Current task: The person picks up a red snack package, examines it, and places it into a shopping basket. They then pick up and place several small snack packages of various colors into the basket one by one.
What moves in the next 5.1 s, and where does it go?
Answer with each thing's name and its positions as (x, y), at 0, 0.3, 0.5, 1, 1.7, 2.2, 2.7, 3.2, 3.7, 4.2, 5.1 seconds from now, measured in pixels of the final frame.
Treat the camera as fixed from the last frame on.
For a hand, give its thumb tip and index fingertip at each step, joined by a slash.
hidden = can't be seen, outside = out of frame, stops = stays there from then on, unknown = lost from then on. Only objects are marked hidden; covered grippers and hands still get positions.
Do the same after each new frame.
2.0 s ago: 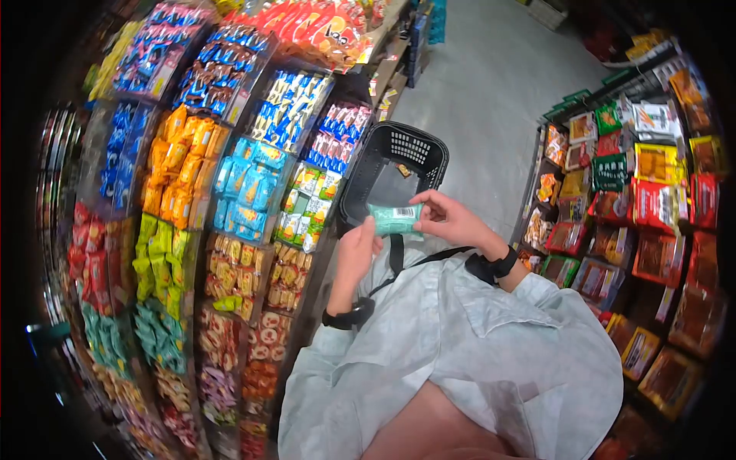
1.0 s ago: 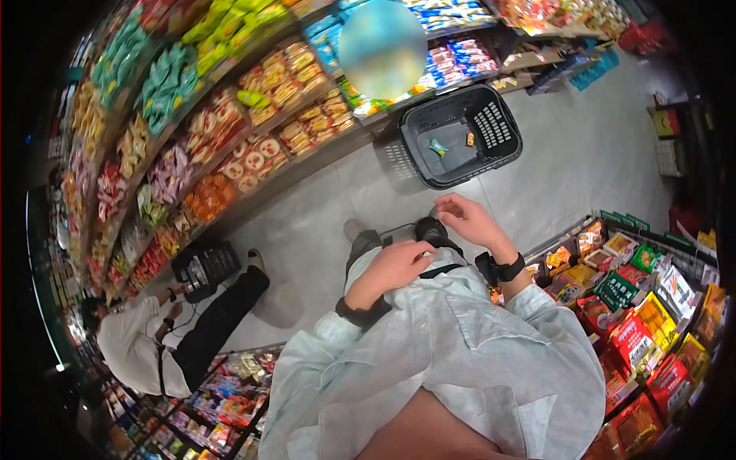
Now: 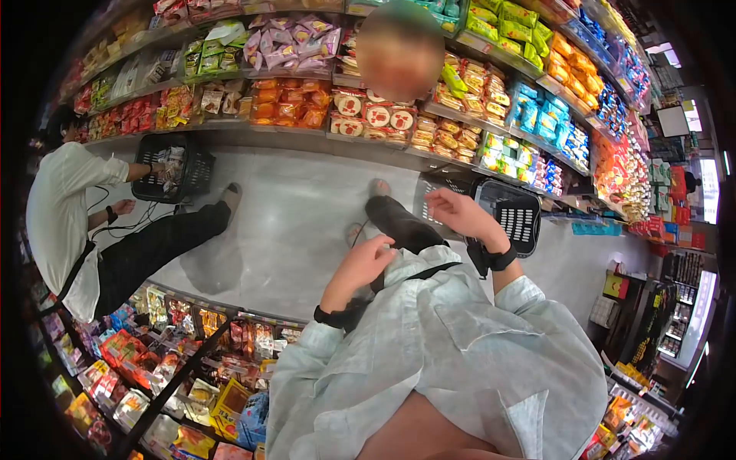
teal snack packet: hidden hidden hidden outside (352, 159) (405, 223) (497, 321) (529, 317) (575, 243) (487, 210) (487, 210)
left hand: (393, 253)/(391, 243) (374, 210)/(371, 202) (359, 162)/(352, 156) (359, 104)/(352, 100) (350, 172)/(356, 155) (397, 228)/(400, 216) (491, 321)/(490, 307) (536, 312)/(520, 304) (566, 254)/(562, 241) (499, 234)/(492, 227) (493, 301)/(487, 288)
right hand: (433, 211)/(428, 200) (415, 138)/(410, 128) (409, 59)/(407, 49) outside (356, 180)/(374, 166) (406, 245)/(428, 224) (497, 331)/(503, 322) (530, 323)/(528, 322) (576, 273)/(583, 270) (552, 247)/(552, 238) (506, 296)/(505, 284)

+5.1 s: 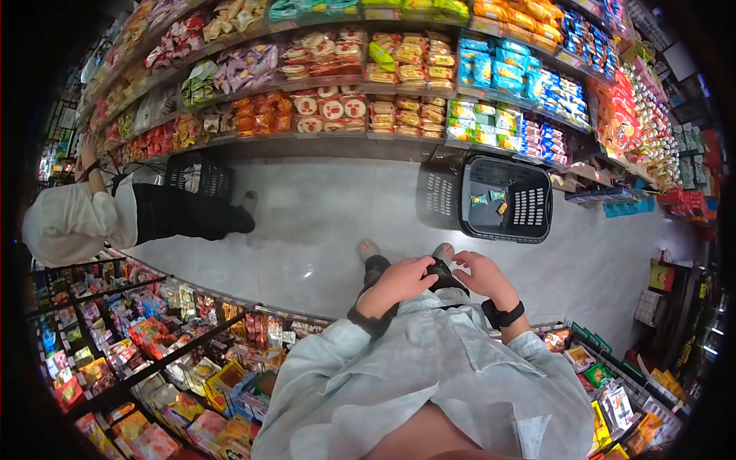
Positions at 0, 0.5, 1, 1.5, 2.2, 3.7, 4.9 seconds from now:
teal snack packet: hidden hidden hidden hidden (311, 6) (432, 274) (580, 212)
left hand: (432, 278)/(429, 263) (326, 260)/(325, 250) (308, 216)/(306, 207) (288, 124)/(289, 122) (294, 11)/(296, 3) (417, 264)/(413, 250) (539, 246)/(538, 226)
right hand: (455, 273)/(454, 259) (348, 270)/(348, 256) (327, 197)/(326, 188) (312, 94)/(311, 88) (298, 10)/outside (427, 284)/(441, 289) (572, 247)/(574, 239)

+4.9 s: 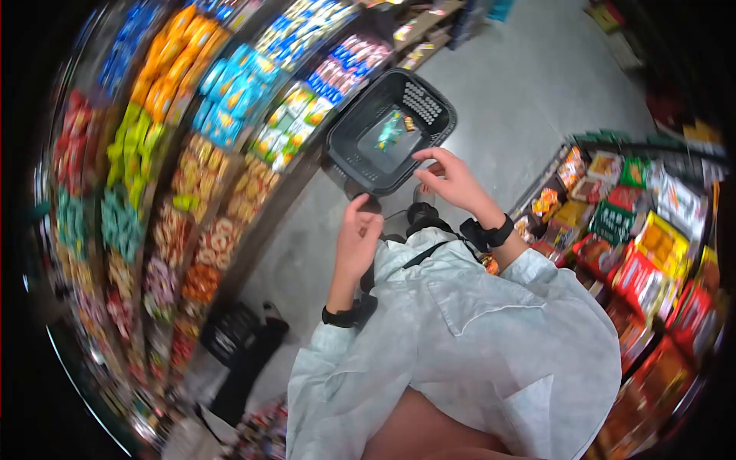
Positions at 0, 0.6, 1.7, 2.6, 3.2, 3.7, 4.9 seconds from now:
teal snack packet: (392, 127) (406, 113) stops
teal snack packet: hidden hidden hidden (110, 212) (140, 275) (185, 315) (384, 282)
left hand: (377, 221)/(363, 199) (370, 260)/(356, 244) (267, 333)/(267, 325) (182, 295)/(183, 290) (180, 301)/(173, 290) (190, 323)/(186, 307) (374, 259)/(373, 273)
right hand: (417, 175)/(416, 158) (385, 242)/(377, 232) (231, 315)/(229, 309) (113, 214)/(112, 208) (146, 282)/(144, 280) (186, 314)/(190, 315) (386, 295)/(401, 281)

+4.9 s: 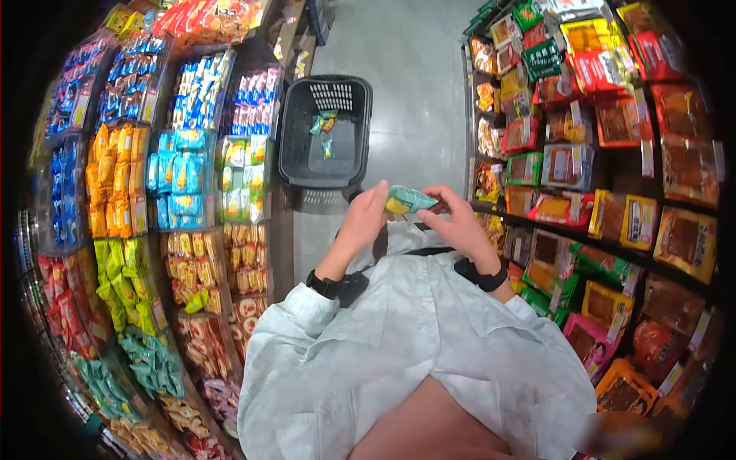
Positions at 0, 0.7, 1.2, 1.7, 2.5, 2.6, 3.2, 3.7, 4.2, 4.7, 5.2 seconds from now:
teal snack packet: (409, 201) (322, 96) (315, 152) stops
teal snack packet: hidden hidden hidden hidden hidden hidden (143, 356) (138, 357) (260, 383) (310, 363) (376, 288)
left hand: (384, 183)/(394, 203) (330, 128)/(303, 124) (392, 166)/(379, 168) (398, 185)/(385, 182) (357, 339)/(351, 336) (348, 342)/(342, 339) (308, 387)/(305, 388) (271, 383)/(268, 382) (271, 380)/(255, 373) (319, 369)/(307, 359) (349, 292)/(374, 292)
right hand: (420, 210)/(423, 192) (362, 103)/(344, 82) (408, 137)/(391, 138) (420, 187)/(405, 187) (351, 298)/(352, 302) (333, 310)/(334, 313) (144, 350)/(138, 351) (140, 347)/(139, 345) (253, 379)/(251, 379) (313, 355)/(310, 351) (396, 276)/(387, 270)

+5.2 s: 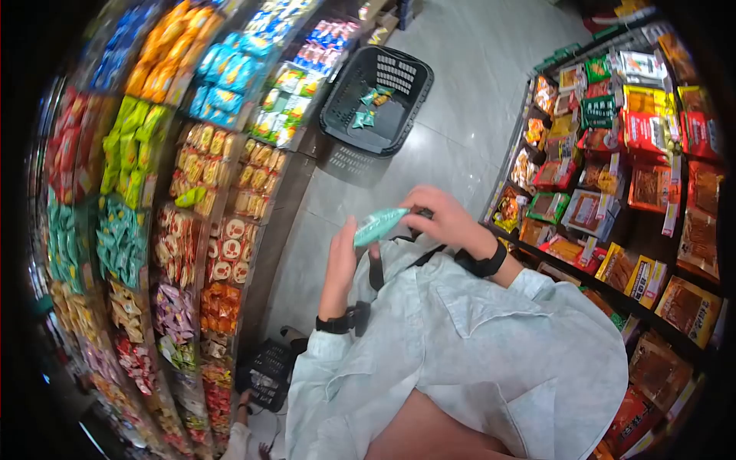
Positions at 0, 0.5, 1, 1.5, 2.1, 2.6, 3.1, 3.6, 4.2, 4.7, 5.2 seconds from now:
teal snack packet: (379, 225) (452, 158) (385, 58) (392, 102) stops
teal snack packet: hidden hidden hidden hidden hidden hidden hidden hidden (127, 231) (119, 238) (216, 311)
left hand: (350, 218)/(375, 232) (420, 147)/(433, 156) (361, 68)/(375, 76) (341, 104)/(353, 105) (417, 167)/(420, 166) (432, 183)/(426, 183) (353, 281)/(351, 277) (285, 306)/(287, 303) (215, 273)/(219, 270) (212, 276)/(214, 272) (229, 309)/(208, 298)
right hand: (406, 219)/(399, 210) (474, 145)/(476, 149) (438, 78)/(431, 67) (411, 79)/(401, 78) (471, 150)/(457, 147) (445, 187)/(434, 184) (356, 263)/(345, 256) (221, 251)/(220, 250) (128, 240)/(127, 233) (130, 242)/(130, 242) (218, 313)/(222, 313)

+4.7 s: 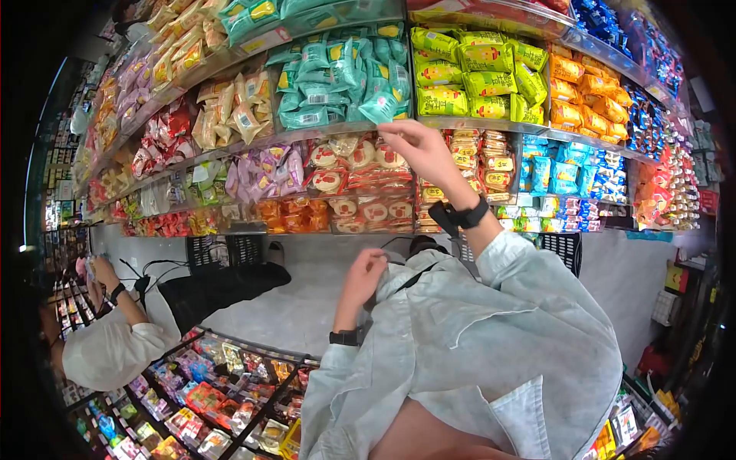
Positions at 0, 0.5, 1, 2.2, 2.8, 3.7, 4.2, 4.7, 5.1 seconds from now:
teal snack packet: (378, 109) (365, 306) (415, 367) (551, 394) (577, 355) (508, 274) (508, 274) hidden hidden
left hand: (382, 260)/(382, 253) (375, 315)/(373, 289) (411, 375)/(416, 356) (542, 401)/(548, 387) (570, 366)/(569, 346) (551, 380)/(546, 369) (501, 370)/(499, 361) (405, 396)/(401, 395) (406, 371)/(403, 373)
right hand: (388, 141)/(380, 133) (378, 323)/(376, 322) (418, 380)/(429, 373) (556, 401)/(554, 396) (585, 363)/(587, 355) (567, 368)/(566, 359) (521, 376)/(510, 373) (532, 321)/(533, 323) (482, 283)/(486, 281)

